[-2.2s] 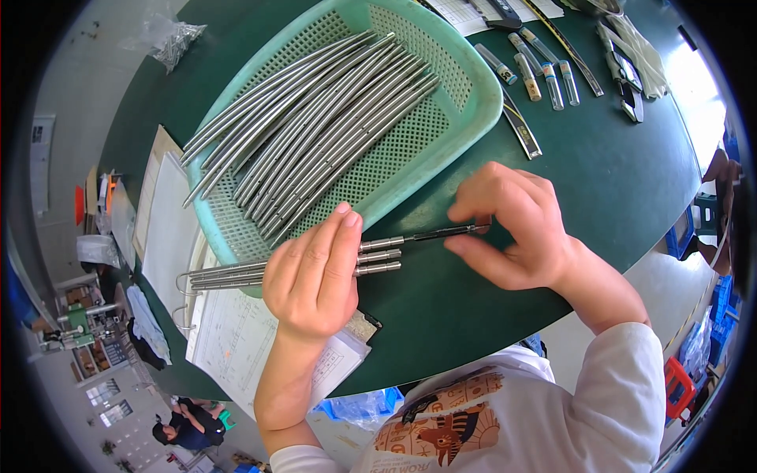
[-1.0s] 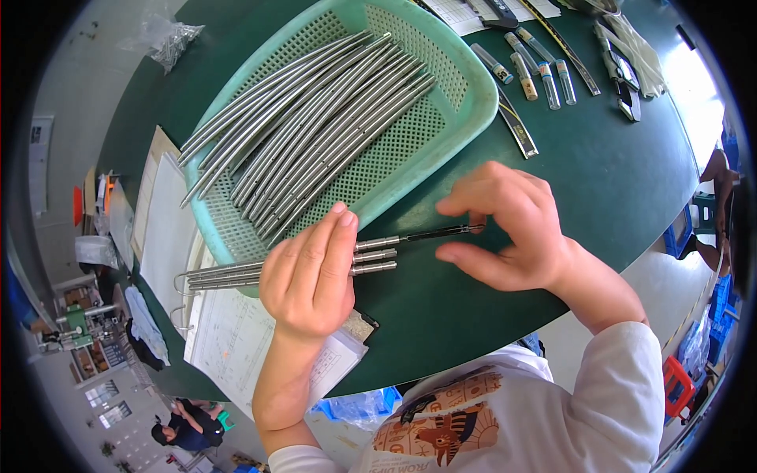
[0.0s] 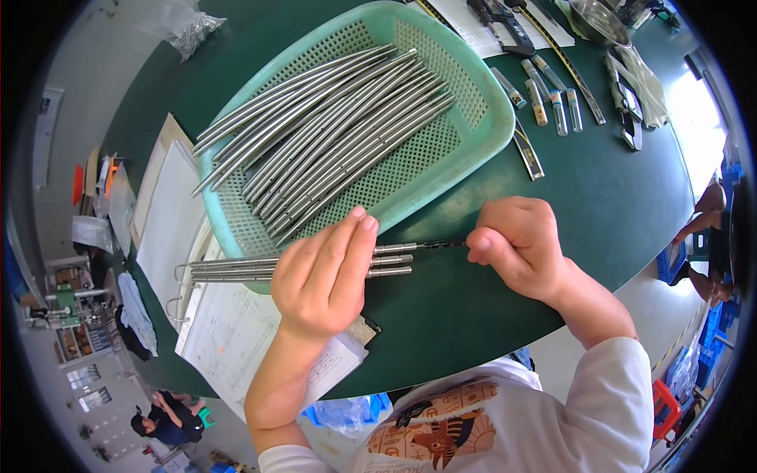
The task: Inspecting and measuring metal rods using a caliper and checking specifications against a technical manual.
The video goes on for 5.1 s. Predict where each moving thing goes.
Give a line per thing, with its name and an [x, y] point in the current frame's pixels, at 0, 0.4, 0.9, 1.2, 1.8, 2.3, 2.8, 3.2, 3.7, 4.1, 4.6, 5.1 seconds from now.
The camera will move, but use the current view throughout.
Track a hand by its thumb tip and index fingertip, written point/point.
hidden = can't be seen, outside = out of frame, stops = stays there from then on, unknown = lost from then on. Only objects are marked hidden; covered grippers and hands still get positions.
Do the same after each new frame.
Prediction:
bunch of steel rods: [300, 266] [301, 263] [299, 269] [307, 258] [316, 216] [311, 206] [315, 225] [299, 258] [291, 244] [318, 212] [321, 183] [320, 183]
thin black thread gauge: [457, 244] [457, 240] [454, 243] [465, 228] [486, 189] [484, 184] [471, 203] [474, 228] [460, 224] [487, 196] hidden hidden
left hand: [361, 234]/[366, 216] [363, 233]/[368, 215] [358, 237]/[363, 219] [373, 225]/[377, 208] [400, 222]/[392, 194] [405, 210]/[396, 183] [393, 228]/[393, 199] [373, 232]/[376, 212] [365, 218]/[365, 194] [410, 223]/[403, 195] [416, 189]/[406, 163] [419, 187]/[405, 166]
right hand: [465, 247]/[475, 245] [465, 242]/[474, 245] [462, 235]/[464, 229] [466, 236]/[466, 230] [487, 195]/[484, 188] [470, 185]/[467, 176] [462, 202]/[469, 204] [458, 230]/[458, 222] [440, 231]/[443, 224] [483, 198]/[490, 202] [507, 163]/[508, 166] [500, 164]/[508, 168]

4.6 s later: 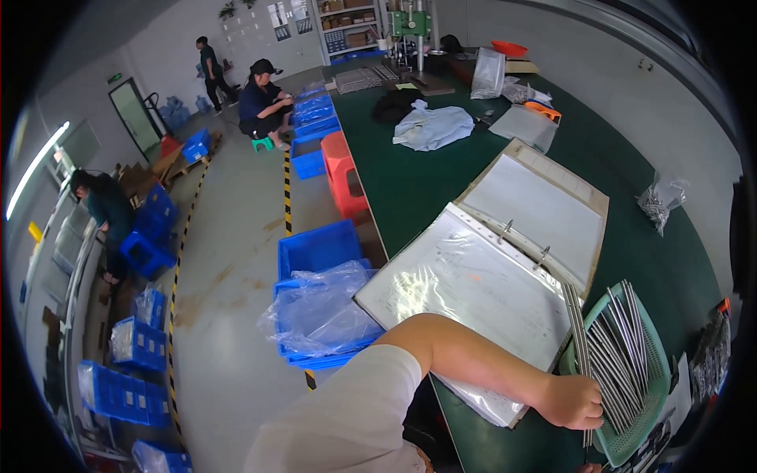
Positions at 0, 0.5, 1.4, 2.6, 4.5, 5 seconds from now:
bunch of steel rods: [583, 364] [581, 362] [582, 361] [569, 370] stops
left hand: [579, 424]/[595, 416] [579, 425]/[592, 415] [579, 424]/[593, 415] [573, 408]/[589, 411] [571, 421]/[589, 419] [569, 418]/[588, 418]
right hand: [585, 467]/[580, 468] [588, 463]/[580, 468] [590, 460]/[579, 468] [567, 460]/[570, 463] stops

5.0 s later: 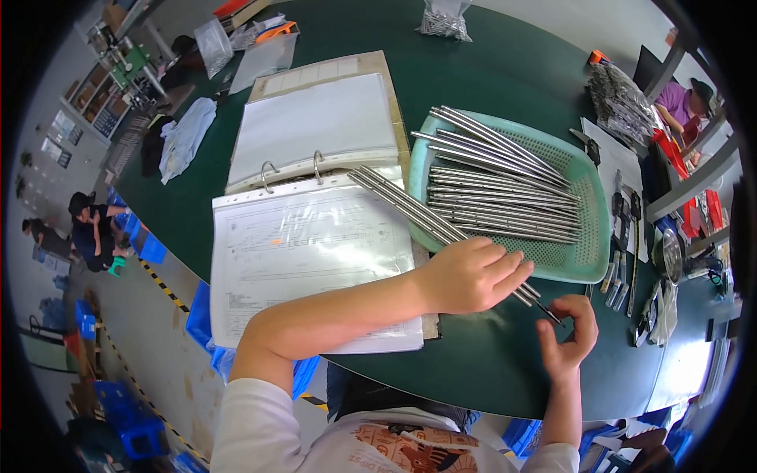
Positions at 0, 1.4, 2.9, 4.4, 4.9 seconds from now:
thin black thread gauge: [551, 316] [542, 317] [534, 319] stops
right hand: [545, 314]/[557, 313] [530, 314]/[540, 311] [524, 314]/[535, 316] [527, 326]/[543, 323] [527, 326]/[542, 325]

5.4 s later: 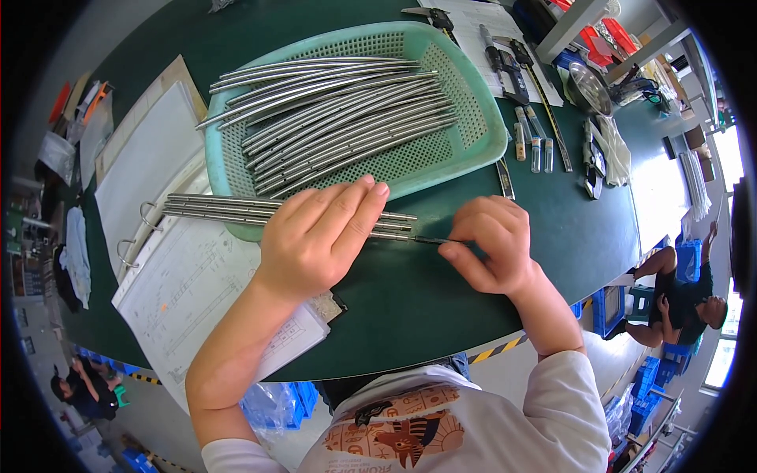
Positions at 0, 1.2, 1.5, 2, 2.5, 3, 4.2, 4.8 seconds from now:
bunch of steel rods: hidden [287, 214] [284, 214] [287, 213] [289, 211] [268, 209] [248, 191] [286, 177]
thin black thread gauge: [445, 241] [446, 243] [443, 243] [437, 241] [440, 241] [393, 236] hidden [652, 149]
white fabric glove: hidden hidden hidden hidden hidden [612, 144] [612, 144] [632, 146]
right hand: [441, 246]/[463, 235] [443, 242]/[450, 237] [426, 251]/[438, 239] [434, 247]/[442, 235] [426, 249]/[433, 235] [393, 241]/[404, 224] [443, 206]/[450, 193] [648, 143]/[645, 150]

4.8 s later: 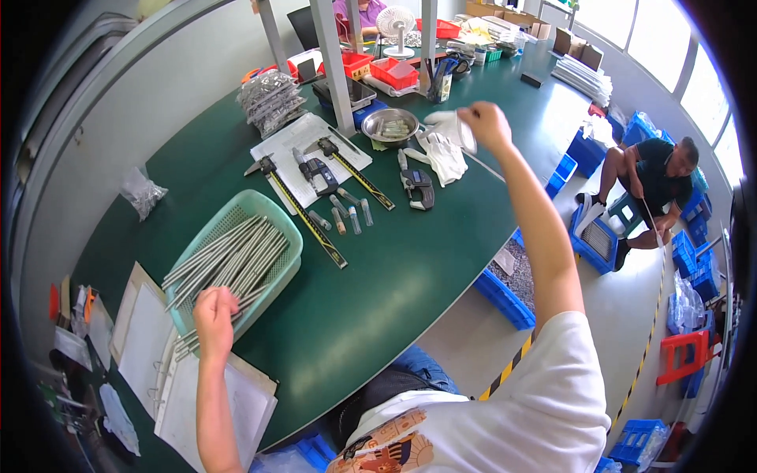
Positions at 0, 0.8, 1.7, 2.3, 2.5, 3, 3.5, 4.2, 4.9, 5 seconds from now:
thin black thread gauge: [468, 111] hidden hidden [216, 401] [219, 341] [284, 122] [254, 141] [278, 210] [306, 276] [306, 275]
bunch of steel rods: hidden hidden hidden hidden hidden [215, 255] [217, 258] [240, 341] [269, 330] [269, 329]
white fabric glove: [452, 128] [221, 274] [177, 279] [180, 327] [169, 323] hidden hidden hidden hidden hidden
left hand: [224, 289]/[229, 302] [124, 310]/[152, 264] [154, 277]/[166, 250] [141, 285]/[153, 266] [138, 283]/[152, 268] [195, 296]/[189, 277] [197, 288]/[189, 289] [247, 395]/[262, 408] [260, 392]/[269, 406] [261, 392]/[269, 405]
right hand: [458, 112]/[467, 117] [193, 261]/[196, 244] [200, 319]/[194, 314] [218, 395]/[196, 388] [209, 375]/[190, 368] [262, 122]/[254, 132] [233, 144]/[228, 152] [234, 269]/[233, 281] [289, 279]/[271, 284] [289, 279]/[271, 284]

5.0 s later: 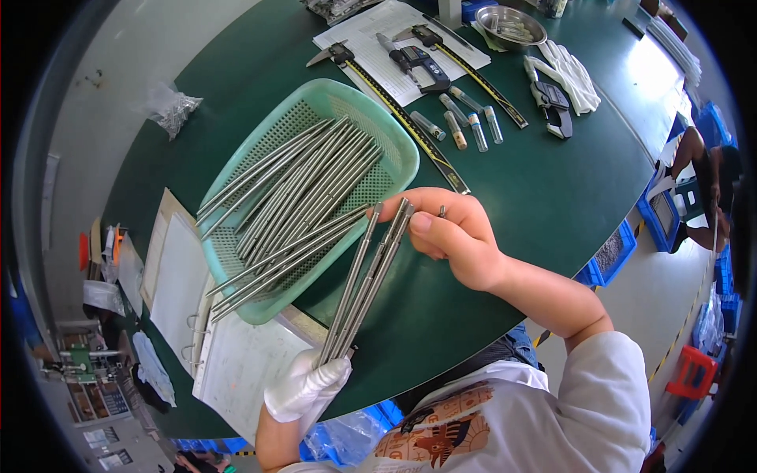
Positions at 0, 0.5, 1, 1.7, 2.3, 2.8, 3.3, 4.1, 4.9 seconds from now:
thin black thread gauge: [441, 213] [449, 203] [455, 211] hidden hidden [402, 381] stops
bunch of steel rods: [365, 284] [374, 287] [375, 289] [303, 269] [306, 266] [306, 272] [309, 269] [307, 259] [310, 255]
left hand: [342, 363]/[348, 372] [352, 364]/[350, 372] [348, 368]/[345, 376] [321, 337]/[347, 334] [331, 323]/[356, 313] [335, 328]/[358, 308] [343, 323]/[356, 302] [343, 328]/[355, 297] [351, 333]/[356, 300]
right hand: [415, 217]/[380, 222] [426, 205]/[390, 215] [435, 216]/[387, 226] [414, 235]/[392, 211] [378, 383]/[398, 386] [369, 363]/[390, 364] [371, 367]/[392, 357] [370, 369]/[398, 359] [379, 370]/[400, 361]

